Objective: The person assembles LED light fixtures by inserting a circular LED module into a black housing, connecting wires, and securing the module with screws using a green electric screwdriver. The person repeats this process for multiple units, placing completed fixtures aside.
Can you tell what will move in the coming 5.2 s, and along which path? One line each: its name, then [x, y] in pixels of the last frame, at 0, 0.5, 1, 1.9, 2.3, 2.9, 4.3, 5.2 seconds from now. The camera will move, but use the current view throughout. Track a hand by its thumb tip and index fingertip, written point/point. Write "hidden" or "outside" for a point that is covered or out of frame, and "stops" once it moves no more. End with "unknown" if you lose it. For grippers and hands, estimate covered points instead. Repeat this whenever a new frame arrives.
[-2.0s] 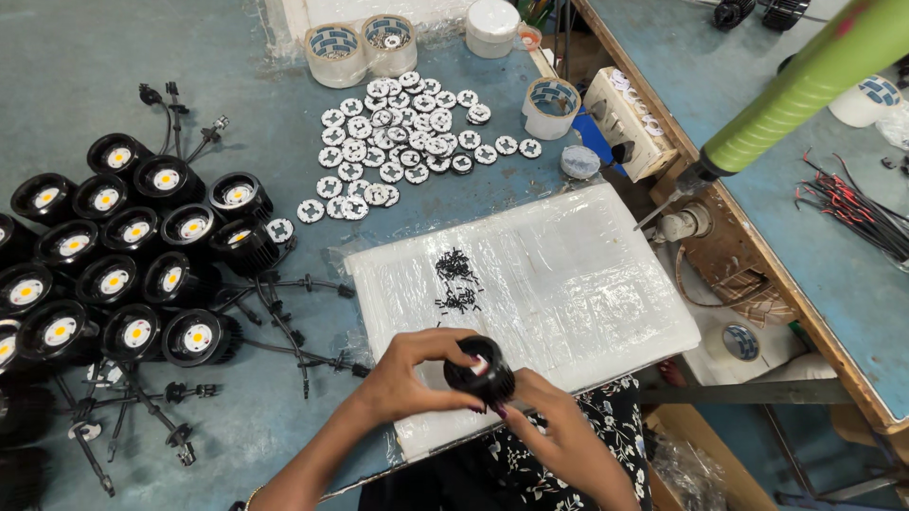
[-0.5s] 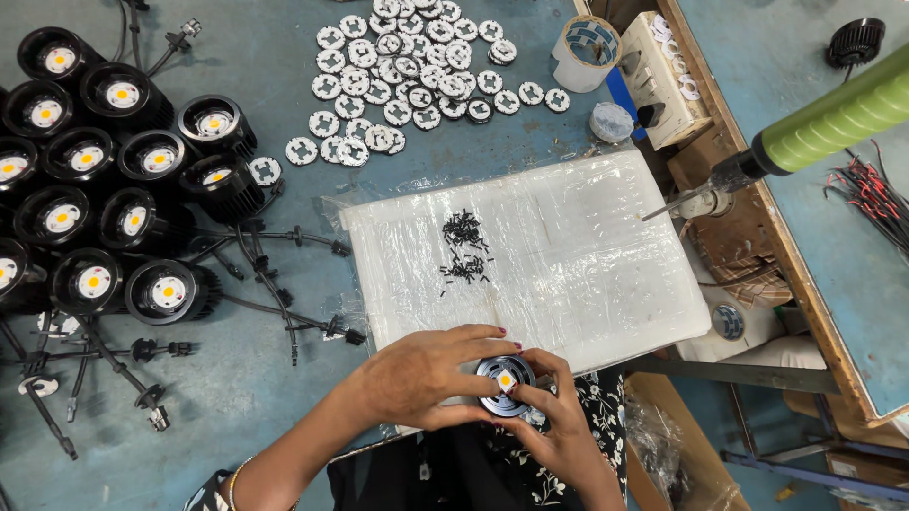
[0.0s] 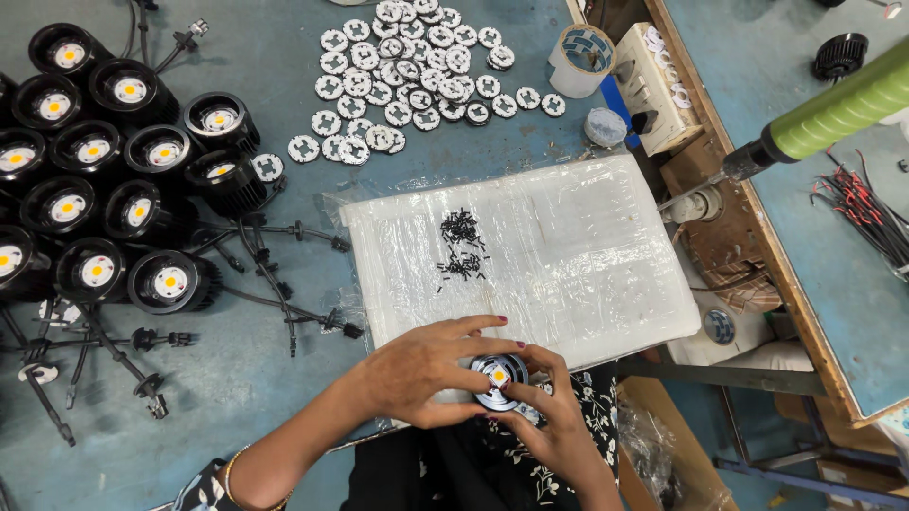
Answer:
black cylindrical LED housing: [498, 380] [502, 376] [504, 375] [501, 379] [500, 377] [494, 370] [493, 344] [494, 358]
left hand: [481, 414]/[486, 394] [479, 413]/[497, 390] [479, 412]/[505, 385] [481, 415]/[497, 392] [475, 411]/[488, 379] [474, 408]/[486, 323] [476, 379]/[483, 306] [480, 398]/[484, 321]
right hand: [493, 420]/[503, 388] [495, 418]/[505, 384] [496, 419]/[507, 383] [493, 421]/[503, 386] [489, 418]/[518, 373] [495, 285]/[501, 255] [375, 115]/[386, 108] [534, 305]/[551, 269]

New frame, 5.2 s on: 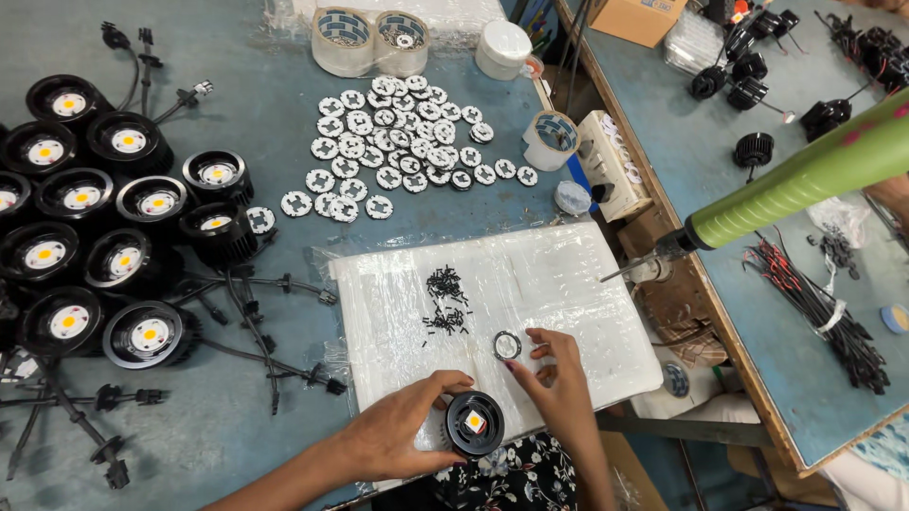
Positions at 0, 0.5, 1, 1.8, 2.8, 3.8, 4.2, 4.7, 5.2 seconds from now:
black cylindrical LED housing: [474, 423] [473, 425] [474, 428] [480, 435] [472, 436] [479, 443] stops
white round LED holder disc: [506, 345] [507, 348] [513, 353] [480, 432] [473, 431] [479, 440] stops
left hand: [461, 465]/[465, 384] [458, 466]/[465, 386] [460, 474]/[464, 375] [461, 477]/[469, 423] [463, 482]/[456, 434] [466, 490]/[459, 444] [467, 490]/[463, 444] [467, 490]/[477, 447] [465, 489]/[473, 445]
right hand: [510, 367]/[527, 331] [501, 368]/[506, 333] [513, 373]/[517, 338] [478, 452]/[493, 417] [474, 451]/[488, 437] [501, 489]/[497, 460] [504, 485]/[497, 457] [501, 488]/[498, 464] [500, 488]/[498, 464]

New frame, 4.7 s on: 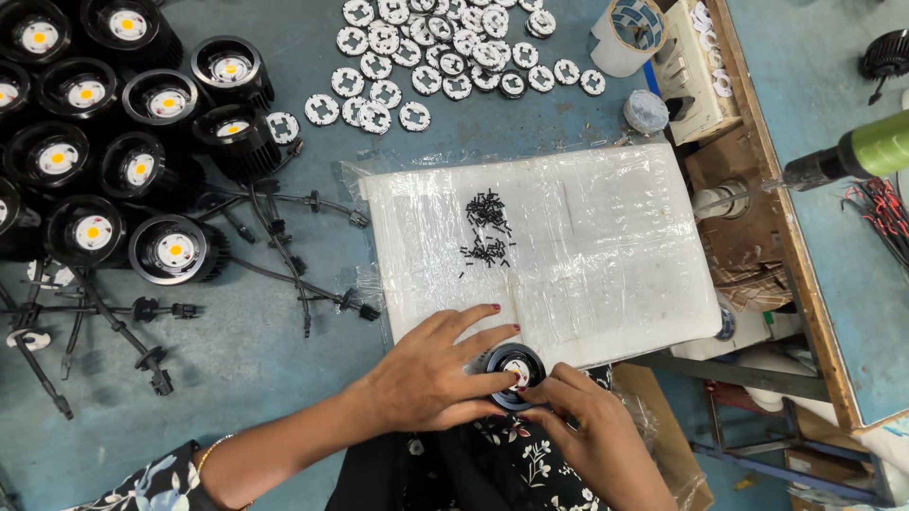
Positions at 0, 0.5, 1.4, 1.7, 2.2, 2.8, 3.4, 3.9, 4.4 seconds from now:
black cylindrical LED housing: [514, 378] [517, 374] [522, 371] [520, 369] [524, 375] [529, 374] stops
left hand: [497, 419]/[510, 379] [495, 417]/[506, 377] [507, 414]/[506, 366] [509, 412]/[502, 371] [500, 419]/[516, 370] [520, 397]/[516, 372] [519, 388]/[538, 380] [521, 381]/[537, 372] [512, 379]/[525, 363]
right hand: [531, 418]/[529, 394] [530, 417]/[529, 395] [535, 414]/[539, 387] [528, 415]/[540, 384] [532, 413]/[538, 385] [544, 410]/[547, 390] [544, 415]/[542, 386] [550, 414]/[559, 373] [497, 403]/[532, 330]

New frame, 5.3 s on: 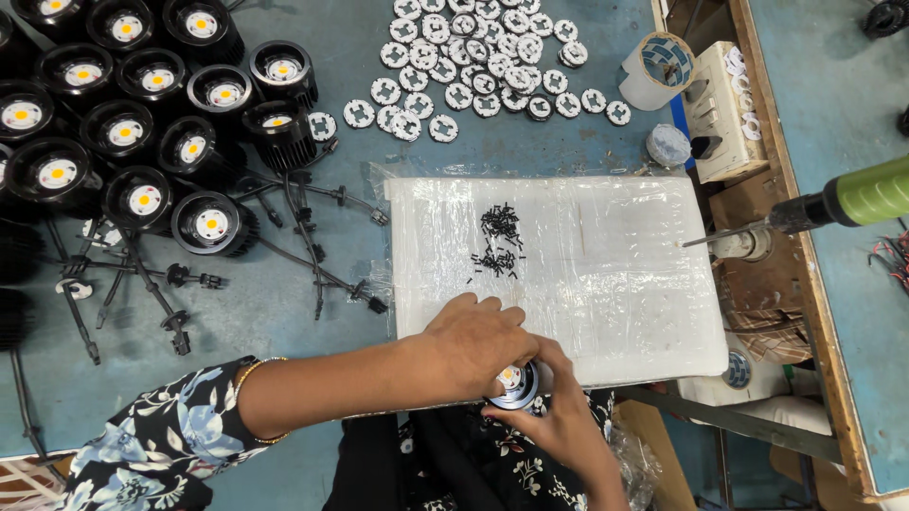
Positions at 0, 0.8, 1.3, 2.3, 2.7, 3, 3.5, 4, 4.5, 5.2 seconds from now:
black cylindrical LED housing: [511, 382] [509, 381] [508, 383] [507, 396] [508, 396] [507, 391] [495, 384] [489, 380] [489, 378] [496, 376]
white round LED holder disc: [510, 378] [507, 374] [506, 376] [504, 390] [505, 392] [503, 388] [493, 380] [486, 376] [487, 373] [495, 373]
green electric screwdriver: [875, 193] [875, 193] [875, 193] [875, 193] [875, 193] [875, 193] [875, 193] [875, 193] [875, 193] outside
small black screw: hidden hidden hidden hidden hidden [536, 284] [596, 269] [654, 255] [679, 268] [663, 265]
left hand: [493, 392]/[516, 369] [497, 395]/[513, 365] [491, 394]/[510, 364] [496, 391]/[523, 372] [502, 386]/[519, 370] [485, 376]/[517, 368] [486, 393]/[498, 366] [476, 393]/[488, 367] [476, 394]/[491, 368] [483, 391]/[500, 364]
right hand: [488, 414]/[522, 351] [501, 418]/[517, 374] [486, 417]/[517, 350] [493, 409]/[506, 352] [505, 415]/[505, 354] [538, 295]/[533, 279] [568, 267]/[564, 258] [661, 256]/[653, 245] [672, 272]/[672, 265] outside

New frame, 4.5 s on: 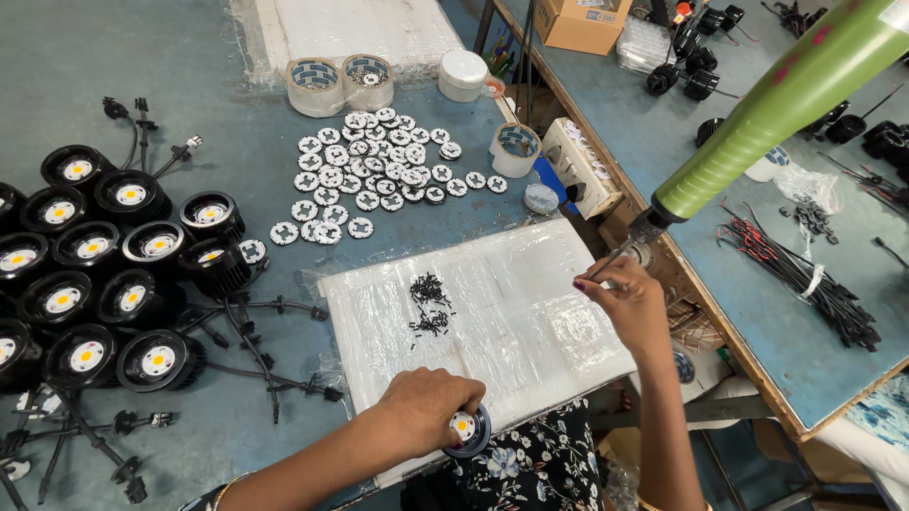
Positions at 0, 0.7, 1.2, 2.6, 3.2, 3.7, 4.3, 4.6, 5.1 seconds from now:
black cylindrical LED housing: [464, 429] [470, 426] [483, 428] [489, 425] [487, 422] [483, 412] stops
white round LED holder disc: [462, 424] [468, 424] [482, 425] [489, 421] [486, 419] [481, 412] stops
green electric screwdriver: [767, 116] [737, 134] [689, 322] [643, 345] [681, 301] [595, 196] [609, 180] [642, 179] [653, 192]
small black screw: [585, 281] [564, 277] hidden hidden hidden hidden hidden hidden hidden
left hand: [455, 444]/[462, 414] [461, 440]/[469, 409] [466, 427]/[483, 411] [475, 426]/[489, 408] [478, 420]/[487, 404] [474, 417]/[474, 393] [462, 315]/[449, 299] [468, 316]/[464, 310] [470, 328]/[471, 323]
right hand: [581, 286]/[580, 281] [808, 140]/[724, 118] [825, 324]/[705, 311] [747, 333]/[600, 361] [831, 305]/[655, 291] [655, 223]/[557, 205] [661, 206]/[560, 195] [700, 212]/[581, 206] [732, 216]/[597, 218]

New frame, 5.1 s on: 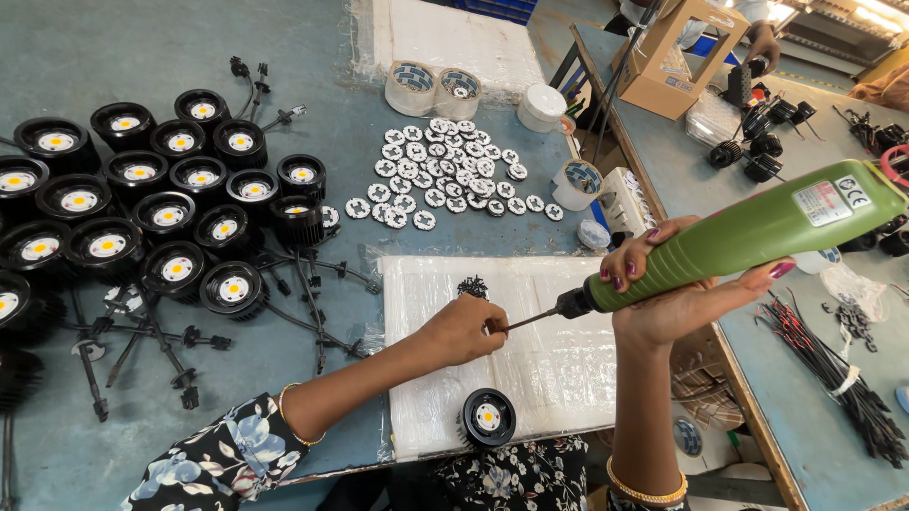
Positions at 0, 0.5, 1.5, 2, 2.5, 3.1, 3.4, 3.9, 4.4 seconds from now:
green electric screwdriver: [724, 243] [731, 250] [749, 267] [754, 262] [748, 256] [743, 317] [706, 301] [688, 296] [684, 301]
small black screw: [501, 329] [501, 336] [512, 345] [514, 343] [515, 339] [519, 392] [509, 391] stops
left hand: [501, 338]/[500, 335] [503, 344]/[499, 338] [503, 351]/[500, 345] [510, 350]/[508, 346] [508, 349]/[505, 344] [505, 469]/[489, 378] [499, 467]/[491, 421] [496, 462]/[494, 416] [497, 458]/[493, 416]
right hand: [787, 285]/[654, 260] [803, 298]/[667, 268] [829, 317]/[701, 262] [831, 306]/[684, 279] [823, 297]/[682, 273] [832, 369]/[671, 326] [763, 361]/[615, 332] [750, 350]/[605, 309] [718, 361]/[584, 328]

